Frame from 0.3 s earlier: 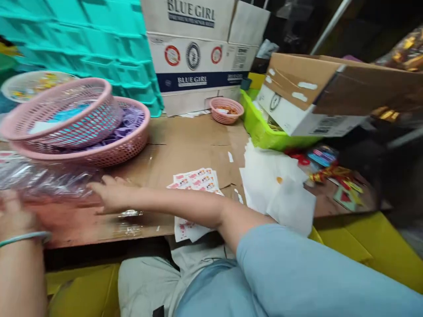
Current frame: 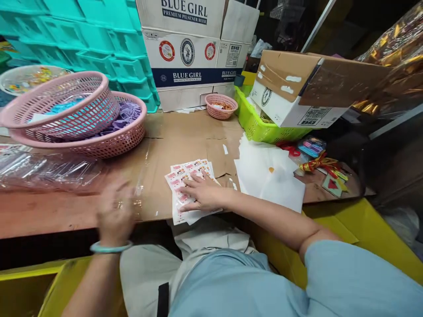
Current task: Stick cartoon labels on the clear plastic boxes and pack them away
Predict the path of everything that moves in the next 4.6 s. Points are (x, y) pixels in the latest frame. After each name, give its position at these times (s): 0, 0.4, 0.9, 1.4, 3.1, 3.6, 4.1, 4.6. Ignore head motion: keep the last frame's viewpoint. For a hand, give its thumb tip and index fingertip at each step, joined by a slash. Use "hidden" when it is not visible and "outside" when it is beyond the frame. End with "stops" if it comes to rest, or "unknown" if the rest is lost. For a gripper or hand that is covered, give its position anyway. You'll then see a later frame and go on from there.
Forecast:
stack of cartoon sticker sheets: (192, 189) (192, 186) (201, 186) (201, 186) hidden hidden hidden hidden
pile of white backing sheets: (270, 174) (270, 174) (269, 173) (267, 168) (277, 168) stops
small black round object: hidden hidden hidden (285, 167) (284, 152) stops
large open yellow carton: (357, 233) (357, 233) (357, 233) (357, 233) outside outside (384, 297) (372, 290)
left hand: (131, 187)/(128, 176) (199, 179)/(183, 167) (273, 194)/(265, 178) (269, 165)/(260, 154) (333, 237)/(338, 230) (337, 241)/(333, 231) (343, 259)/(334, 246) (331, 254)/(328, 243)
right hand: (179, 209)/(176, 187) (236, 196)/(239, 178) (286, 178)/(280, 172) (308, 160)/(304, 159) unknown

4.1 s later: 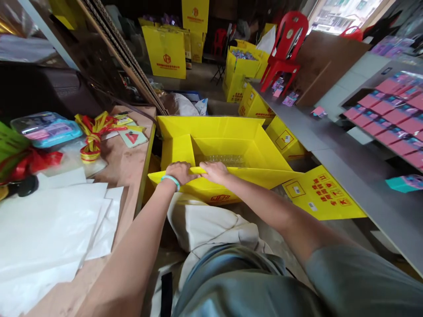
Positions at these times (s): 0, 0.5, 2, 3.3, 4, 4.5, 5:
large open yellow carton: (218, 158) (216, 162) (215, 190) stops
row of clear plastic boxes: hidden hidden (229, 164) (230, 171) (232, 162) (233, 124) hidden
left hand: (198, 174)/(191, 170) (194, 181)/(189, 173) (221, 168)/(220, 166) (221, 179)/(221, 167) (225, 169)/(221, 157) (214, 141)/(212, 118) unknown
right hand: (201, 175)/(202, 169) (198, 178)/(199, 170) (236, 164)/(236, 162) (242, 172)/(237, 164) (248, 164)/(240, 153) unknown

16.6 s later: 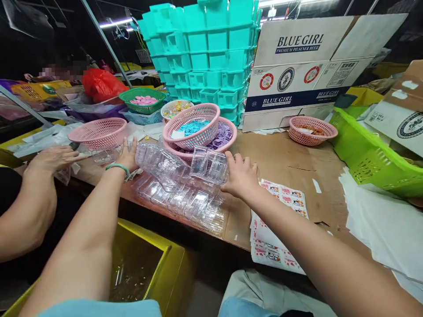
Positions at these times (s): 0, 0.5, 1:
long row of clear plastic boxes: (180, 165) (177, 166) (197, 167)
right hand: (220, 187)/(224, 153) (230, 191)/(233, 159) (263, 178)/(266, 148)

